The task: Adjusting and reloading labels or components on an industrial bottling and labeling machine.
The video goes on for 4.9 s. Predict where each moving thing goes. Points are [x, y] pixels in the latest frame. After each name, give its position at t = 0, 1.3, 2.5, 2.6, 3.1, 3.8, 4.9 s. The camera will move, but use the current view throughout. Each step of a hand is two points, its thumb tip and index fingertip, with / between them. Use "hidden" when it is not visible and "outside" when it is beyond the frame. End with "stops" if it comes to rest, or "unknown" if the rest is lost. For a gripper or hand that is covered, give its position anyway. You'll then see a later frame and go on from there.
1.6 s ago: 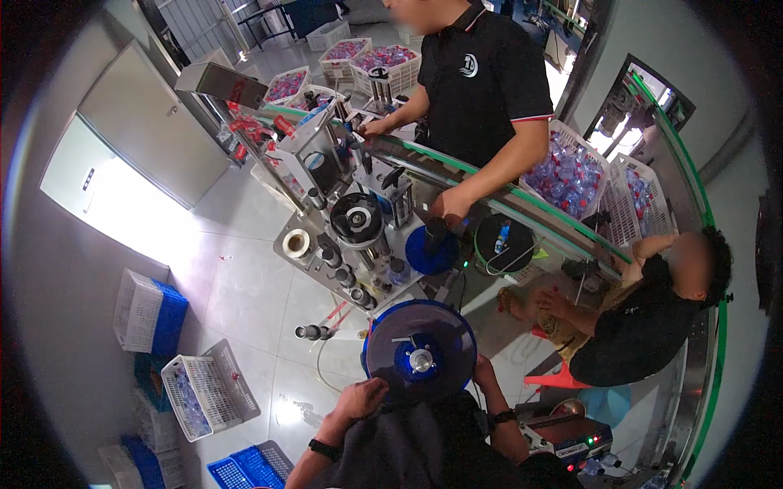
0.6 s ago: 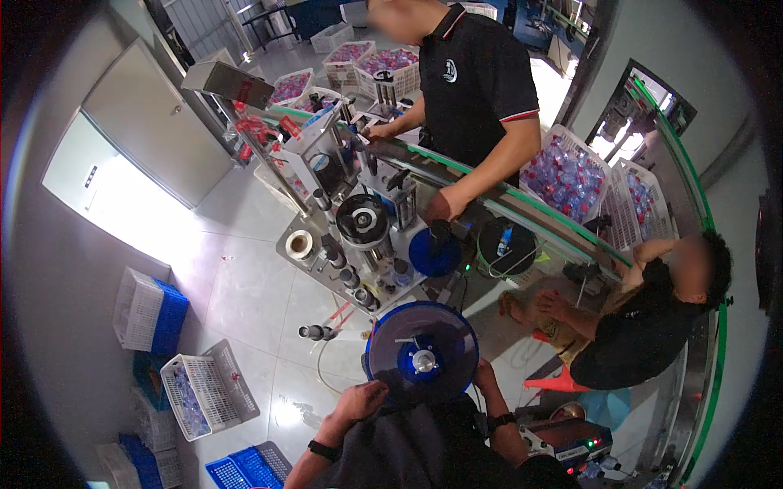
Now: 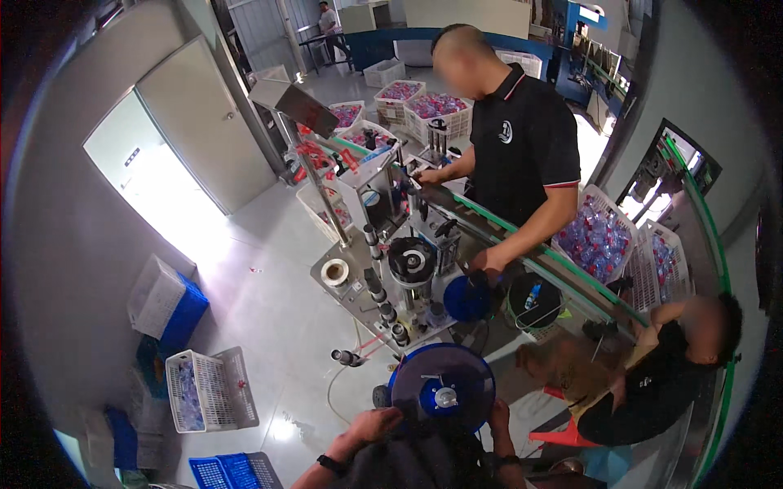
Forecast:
left hand: [398, 421]/[397, 416] [398, 407]/[391, 406] [397, 402]/[394, 400] [397, 402]/[395, 400] [398, 404]/[396, 405] [400, 405]/[397, 406] [399, 395]/[393, 398]
right hand: [489, 399]/[484, 400] [493, 393]/[492, 387] [492, 398]/[493, 392] [491, 399]/[492, 391] [488, 401]/[497, 393] [499, 400]/[492, 396] [486, 415]/[496, 410]

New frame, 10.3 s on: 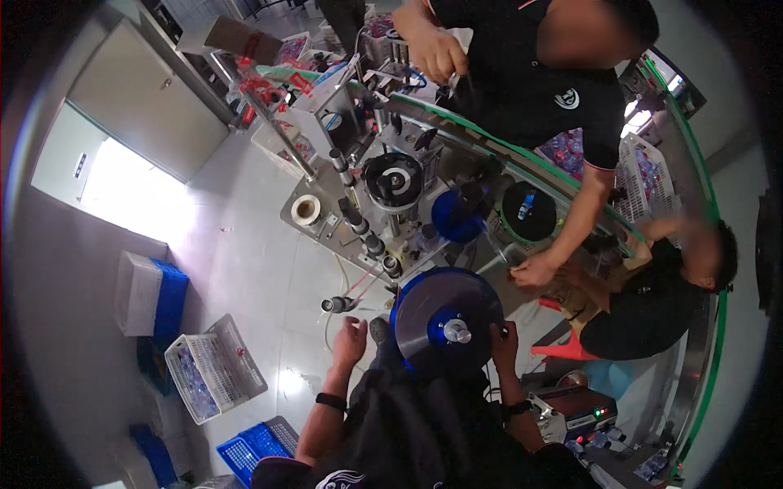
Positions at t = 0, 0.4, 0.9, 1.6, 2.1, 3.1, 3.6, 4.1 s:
left hand: [365, 324]/[357, 323] [353, 318]/[340, 317] [360, 329]/[336, 312] [368, 354]/[350, 332] [416, 366]/[390, 333] [447, 210]/[451, 192] [436, 212]/[441, 194] [443, 197]/[428, 188]
right hand: [493, 327]/[498, 326] [493, 326]/[497, 326] [491, 327]/[496, 326] [483, 328]/[492, 326] [475, 332]/[487, 323] [476, 348]/[480, 330] [482, 347]/[487, 326] [482, 347]/[487, 325]

